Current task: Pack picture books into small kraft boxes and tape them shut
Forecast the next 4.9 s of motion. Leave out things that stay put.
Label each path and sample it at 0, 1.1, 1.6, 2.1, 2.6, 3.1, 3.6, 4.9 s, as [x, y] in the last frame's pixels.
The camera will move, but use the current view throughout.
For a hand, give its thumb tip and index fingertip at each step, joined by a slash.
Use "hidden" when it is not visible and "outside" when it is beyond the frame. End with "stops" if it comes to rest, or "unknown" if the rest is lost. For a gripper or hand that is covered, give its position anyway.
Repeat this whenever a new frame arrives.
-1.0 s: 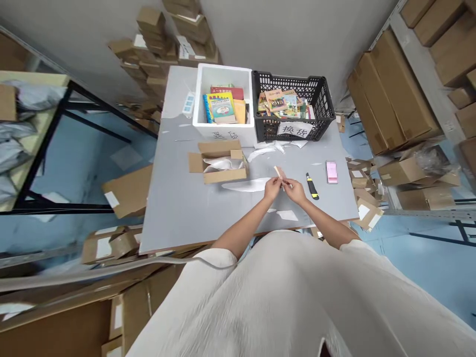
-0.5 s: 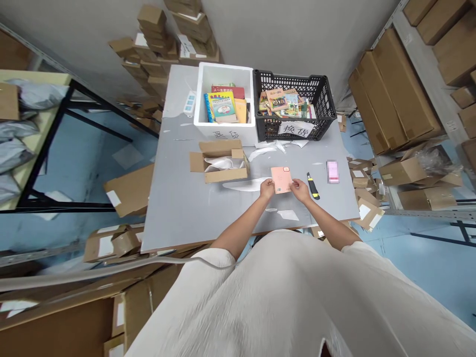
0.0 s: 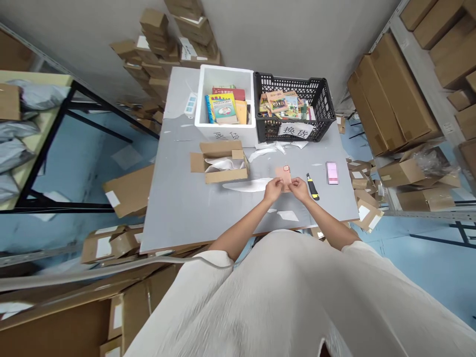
pink picture book: [283, 178] [276, 176] [254, 159] [223, 134] [219, 128] [214, 111] stops
left hand: [281, 182]/[282, 180] [271, 175]/[271, 177] [254, 171]/[253, 170] [226, 147]/[226, 148] [223, 142]/[223, 142] [220, 149]/[222, 142] [215, 149]/[219, 142] [210, 180]/[214, 173]
right hand: [286, 183]/[289, 183] [282, 183]/[286, 183] [262, 165]/[268, 166] [234, 142]/[241, 144] [232, 135]/[238, 135] [232, 141]/[234, 139] [216, 134]/[217, 128] [244, 171]/[245, 167]

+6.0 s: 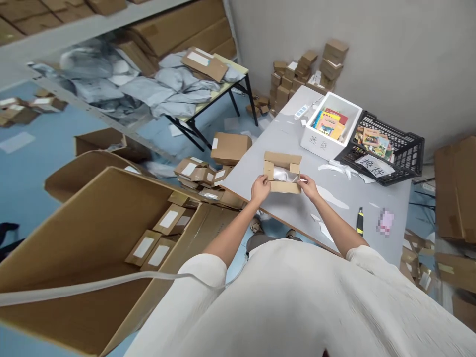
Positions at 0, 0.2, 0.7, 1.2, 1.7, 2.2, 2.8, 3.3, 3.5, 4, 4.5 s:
open kraft box with white packing paper: [283, 173] [266, 169] [223, 154] [210, 167] stops
left hand: [268, 184]/[271, 177] [248, 181]/[251, 173] [191, 174]/[190, 164] [187, 184]/[188, 174] [201, 194]/[202, 187] [183, 216]/[182, 207] [138, 263]/[139, 255] [161, 255]/[162, 247] [175, 251]/[175, 245] [198, 244]/[198, 237] [213, 240]/[212, 232]
right hand: [297, 181]/[297, 176] [278, 174]/[278, 169] [218, 158]/[224, 149] [218, 167]/[218, 166] [224, 179]/[222, 179] [196, 194]/[196, 194] [156, 230]/[157, 230] [182, 227]/[179, 226] [196, 226]/[194, 225] [213, 223]/[211, 223] [224, 223]/[218, 224]

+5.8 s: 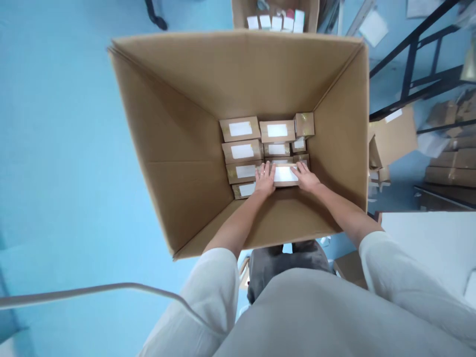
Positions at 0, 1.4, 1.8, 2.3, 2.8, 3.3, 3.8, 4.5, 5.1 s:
taped kraft parcel with white labels: [285, 174] [419, 234] [426, 257] [434, 260] [441, 269] stops
left hand: [272, 187]/[273, 164] [400, 233]/[419, 224] [410, 260]/[423, 257] [414, 264]/[428, 259] [365, 216]/[378, 196] [291, 194]/[297, 170] [271, 172]/[272, 154] [273, 159]/[271, 146] [272, 164]/[271, 153]
right hand: [300, 185]/[289, 168] [403, 260]/[425, 243] [408, 275]/[426, 265] [415, 276]/[428, 265] [398, 236]/[401, 220] [338, 201]/[337, 183] [304, 172]/[304, 154] [282, 148]/[284, 129] [282, 152]/[282, 129]

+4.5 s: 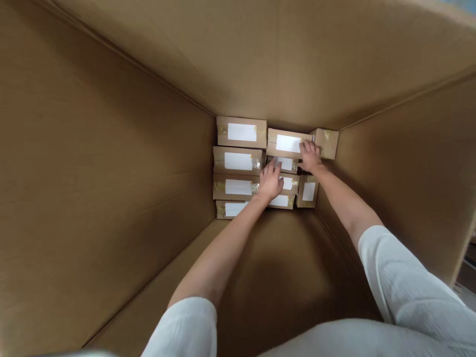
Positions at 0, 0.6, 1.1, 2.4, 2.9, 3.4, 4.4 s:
wide kraft parcel with white label: [289, 144] [286, 152] [288, 168] outside outside outside outside
left hand: [279, 179]/[279, 162] [277, 184]/[278, 169] [278, 191]/[280, 168] outside outside outside outside/[474, 350]
right hand: [292, 164]/[297, 142] [291, 169]/[295, 142] [297, 188]/[294, 156] outside outside outside outside

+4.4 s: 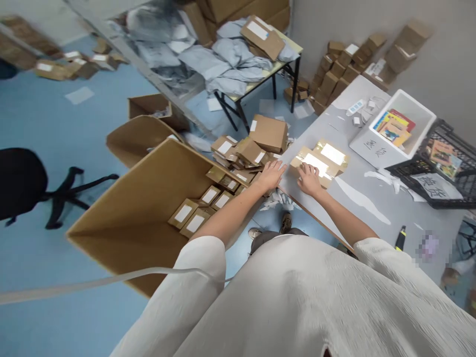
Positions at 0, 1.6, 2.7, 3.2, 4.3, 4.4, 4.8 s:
small squarish taped kraft parcel: [216, 175] [216, 175] hidden [208, 203] [228, 164] [247, 161] [293, 171]
left hand: [280, 180]/[287, 165] [213, 203]/[210, 196] [219, 210]/[219, 205] [210, 216]/[202, 204] [221, 176]/[228, 144] [237, 172]/[249, 142] [278, 178]/[291, 161]
right hand: [297, 180]/[296, 168] [217, 185]/[219, 176] unknown

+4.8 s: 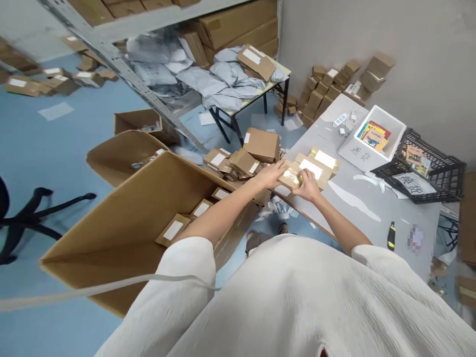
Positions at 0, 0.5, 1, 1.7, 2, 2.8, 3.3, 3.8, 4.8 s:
wide kraft parcel with white label: [312, 170] [312, 170] [312, 170] [323, 164] [323, 169] [330, 171] stops
small squarish taped kraft parcel: [291, 177] [300, 166] [303, 164] [306, 157] [306, 156] [302, 158] [301, 152] [301, 165] [297, 154]
left hand: [277, 183]/[288, 167] [290, 172]/[297, 160] [301, 171]/[302, 161] [305, 166]/[303, 150] [305, 166]/[306, 148] [298, 167]/[303, 141] [293, 165]/[300, 150] [286, 177]/[295, 172] [296, 169]/[303, 164]
right hand: [291, 189]/[295, 176] [299, 181]/[306, 171] [312, 168]/[314, 166] [322, 171]/[329, 166] [318, 176]/[329, 172] [307, 159]/[313, 151] [302, 171]/[305, 162] [298, 179]/[301, 175] [309, 168]/[311, 164]

